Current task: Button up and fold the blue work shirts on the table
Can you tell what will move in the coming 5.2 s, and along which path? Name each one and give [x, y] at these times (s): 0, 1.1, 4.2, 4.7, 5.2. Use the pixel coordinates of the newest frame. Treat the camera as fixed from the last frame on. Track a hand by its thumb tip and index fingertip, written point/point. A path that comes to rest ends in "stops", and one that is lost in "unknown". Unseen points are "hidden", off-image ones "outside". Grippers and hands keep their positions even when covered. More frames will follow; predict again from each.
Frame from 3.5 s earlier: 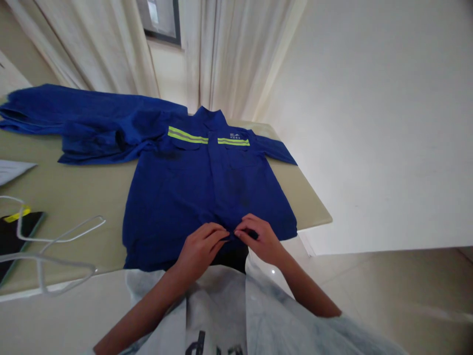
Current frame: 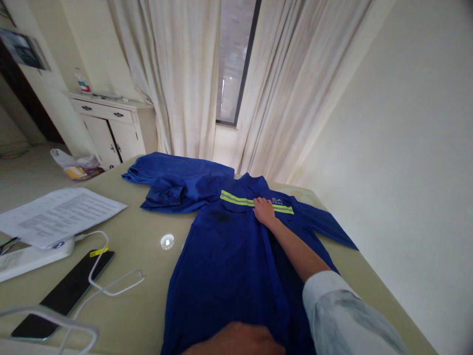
right hand: [254, 208]/[254, 203] [287, 209]/[279, 207] [294, 191]/[293, 193] [282, 213]/[288, 205] [279, 212]/[289, 204]

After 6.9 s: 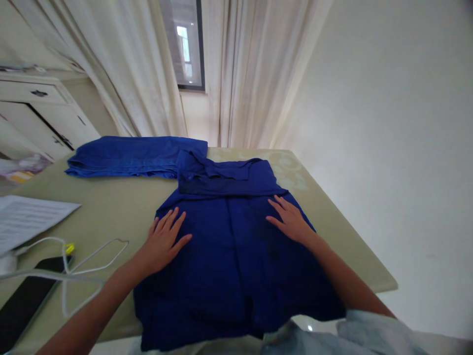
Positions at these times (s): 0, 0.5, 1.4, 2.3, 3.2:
blue work shirt with reflective stripes: [231, 235] [232, 244] [216, 204] [221, 203] [295, 196]
left hand: [189, 239]/[188, 216] outside/[150, 331] [170, 193]/[158, 192] [182, 183]/[173, 183] [203, 219]/[201, 222]
right hand: [268, 217]/[269, 202] [337, 298]/[341, 275] [277, 179]/[282, 174] [259, 230]/[251, 223] [272, 208]/[272, 194]

